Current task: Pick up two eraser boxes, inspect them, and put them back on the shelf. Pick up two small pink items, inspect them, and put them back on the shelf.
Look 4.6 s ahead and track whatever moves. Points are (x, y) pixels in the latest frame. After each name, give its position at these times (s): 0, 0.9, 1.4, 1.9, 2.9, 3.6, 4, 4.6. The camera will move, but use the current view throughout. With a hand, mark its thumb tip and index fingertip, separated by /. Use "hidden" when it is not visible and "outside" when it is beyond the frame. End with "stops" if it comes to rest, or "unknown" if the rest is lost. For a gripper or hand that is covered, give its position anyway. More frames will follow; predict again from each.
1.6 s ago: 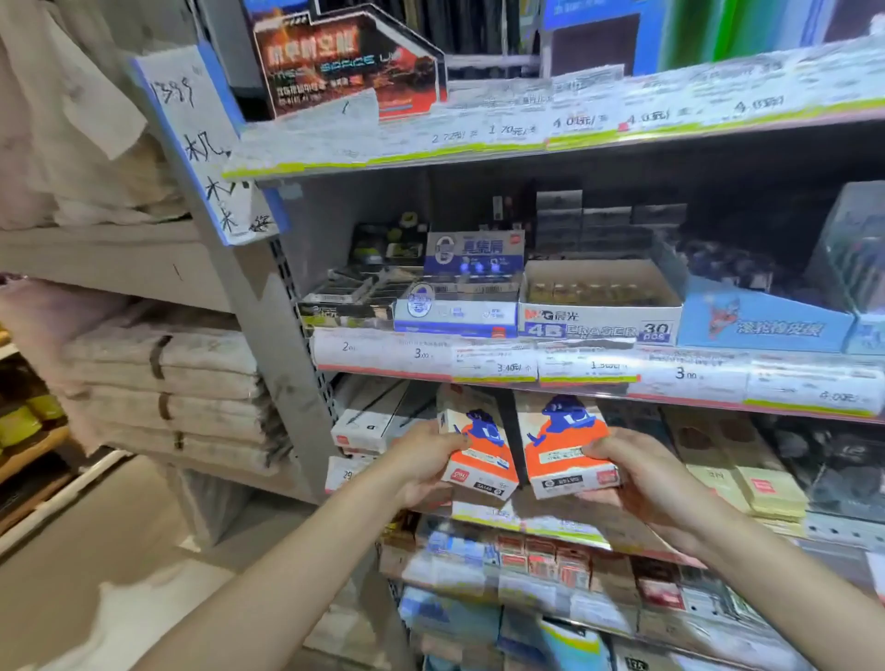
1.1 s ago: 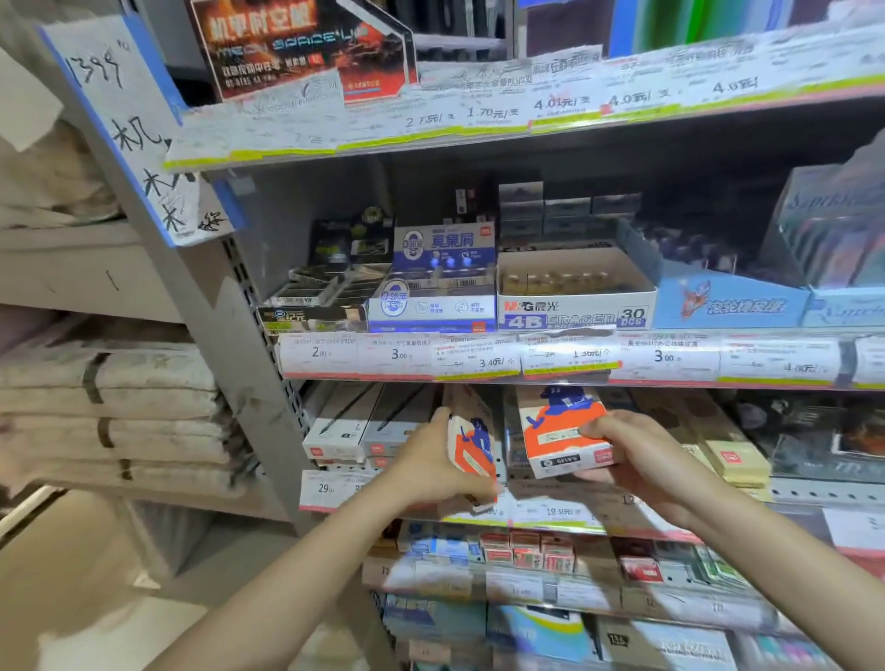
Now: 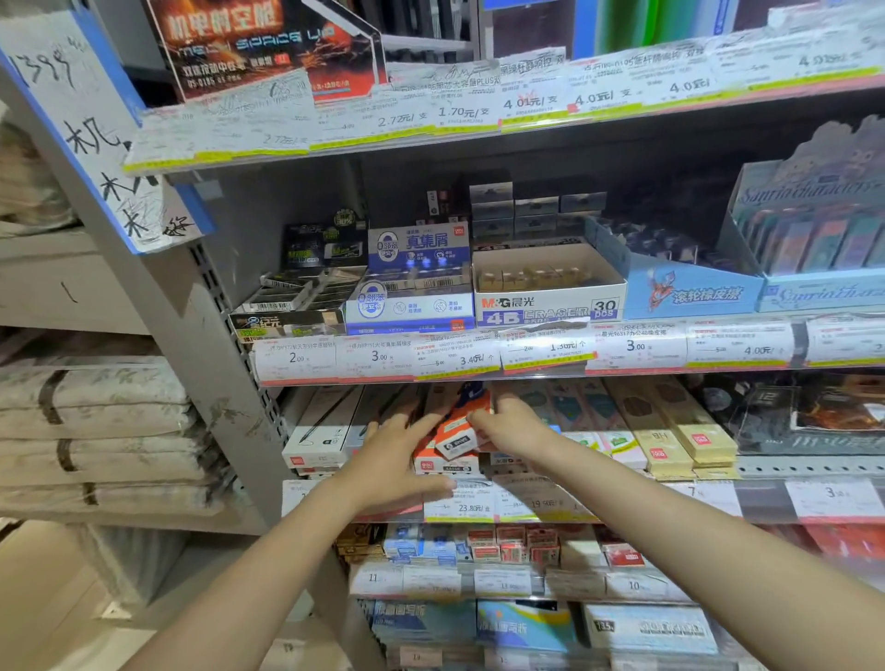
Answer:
left hand: (458, 479)/(444, 406) (438, 453)/(433, 426) (442, 441)/(437, 403) (620, 460)/(604, 462) unknown
right hand: (469, 415)/(470, 431) (448, 455)/(472, 423) (497, 432)/(502, 399) (679, 484)/(695, 469) unknown

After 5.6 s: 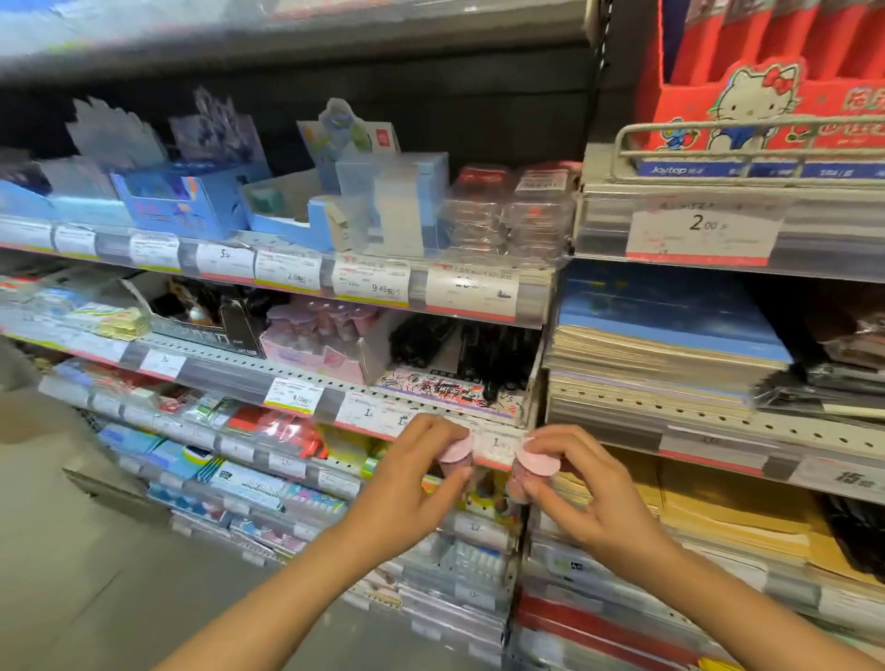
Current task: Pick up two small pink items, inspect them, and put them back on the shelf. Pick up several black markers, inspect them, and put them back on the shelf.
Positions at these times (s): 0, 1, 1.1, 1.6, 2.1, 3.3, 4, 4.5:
small pink round-capped item: (456, 457) (315, 324) (318, 323) (326, 322) hidden hidden hidden hidden
small pink round-capped item: (534, 468) (351, 331) (351, 331) (351, 329) hidden hidden hidden hidden
bunch of black markers: (852, 533) (852, 533) (852, 533) (852, 533) (852, 533) (852, 533) (852, 533) outside
bunch of black markers: (875, 537) (875, 537) (875, 537) (875, 537) (875, 537) (875, 537) (875, 537) outside
left hand: (469, 462)/(472, 437) (317, 334)/(318, 323) (317, 332)/(318, 323) (324, 329)/(336, 318) (321, 328)/(330, 330) (488, 424)/(489, 420) (855, 567)/(854, 566) outside
right hand: (524, 477)/(517, 453) (335, 328)/(357, 324) (333, 331)/(351, 316) (334, 327)/(344, 310) (330, 334)/(339, 331) (543, 447)/(554, 431) outside outside

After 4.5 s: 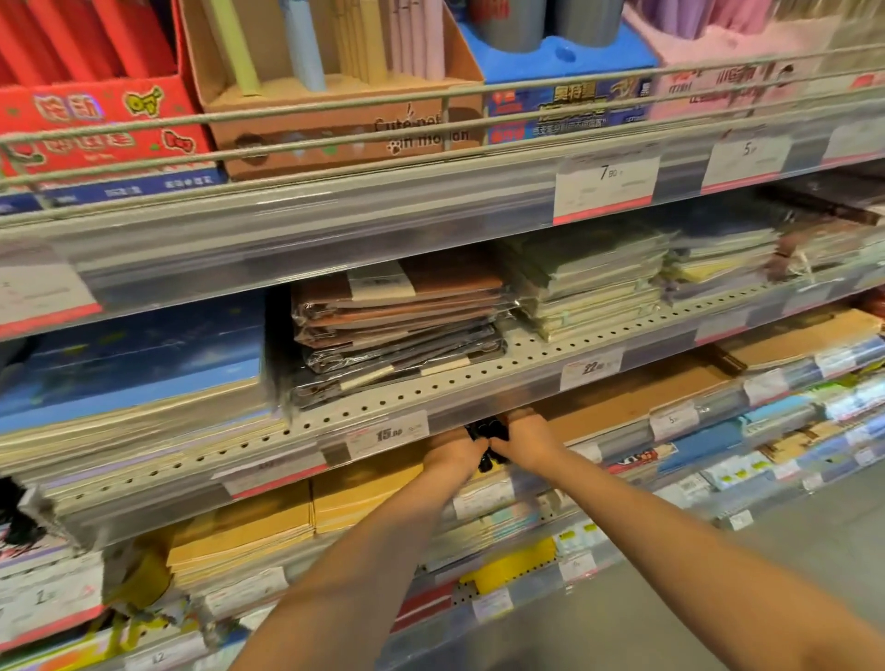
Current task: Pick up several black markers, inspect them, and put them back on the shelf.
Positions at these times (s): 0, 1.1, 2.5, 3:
bunch of black markers: (480, 443) (399, 475) outside hidden
bunch of black markers: (496, 433) (472, 444) outside hidden
left hand: (486, 436)/(484, 454) (413, 471)/(408, 471) outside outside
right hand: (489, 434)/(505, 431) (463, 436)/(460, 444) outside outside

